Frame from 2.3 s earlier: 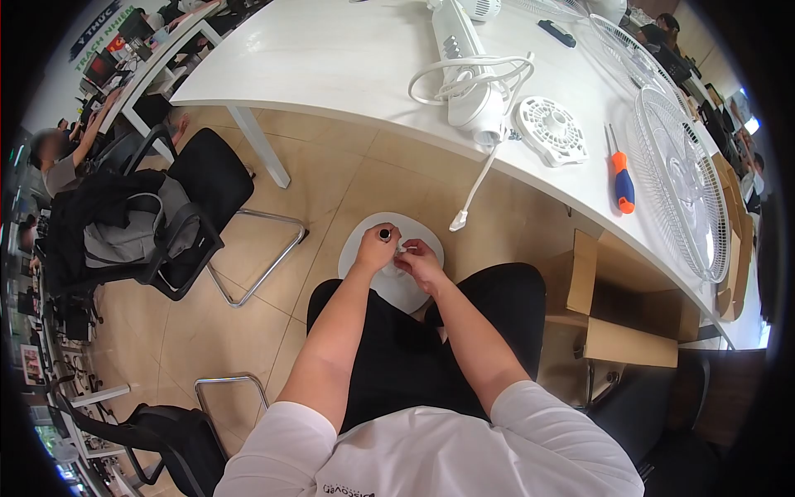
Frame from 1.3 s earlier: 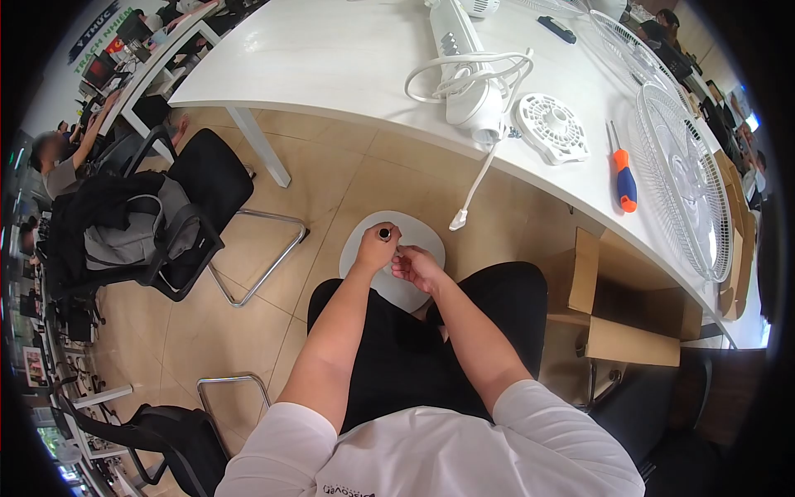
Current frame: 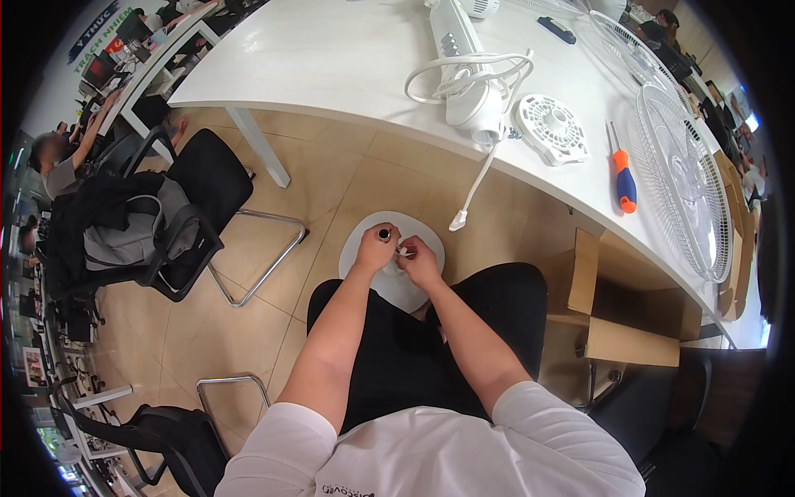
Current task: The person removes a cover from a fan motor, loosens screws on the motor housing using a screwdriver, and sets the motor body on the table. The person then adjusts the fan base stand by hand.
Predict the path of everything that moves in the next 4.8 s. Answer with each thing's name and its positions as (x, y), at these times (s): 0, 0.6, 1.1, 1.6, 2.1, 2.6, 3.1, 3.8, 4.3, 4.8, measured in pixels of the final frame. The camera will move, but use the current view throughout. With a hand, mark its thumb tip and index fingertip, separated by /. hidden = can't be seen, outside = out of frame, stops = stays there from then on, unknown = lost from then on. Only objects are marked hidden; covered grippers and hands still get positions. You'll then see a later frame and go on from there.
white fan stand with round base and pole: (390, 263) (390, 263) (390, 263) (391, 262) (390, 263) (389, 263) (390, 263) (396, 265) (395, 266) (361, 291)
small white thumb screw knob: (404, 251) (401, 251) (401, 249) (401, 248) (404, 251) (402, 253) (405, 254) (607, 157) (604, 163) (604, 163)
left hand: (396, 231)/(396, 235) (395, 230)/(397, 235) (396, 230)/(397, 235) (395, 230)/(397, 235) (395, 231)/(396, 235) (397, 230)/(397, 235) (396, 230)/(397, 234) (395, 229)/(397, 234) (377, 219)/(380, 231) (329, 267)/(338, 277)
right hand: (399, 259)/(402, 247) (402, 240)/(394, 252) (400, 243)/(397, 250) (399, 248)/(402, 241) (394, 250)/(397, 247) (403, 241)/(398, 249) (401, 252)/(402, 251) (606, 151)/(610, 145) (505, 258)/(507, 248) (339, 275)/(345, 249)

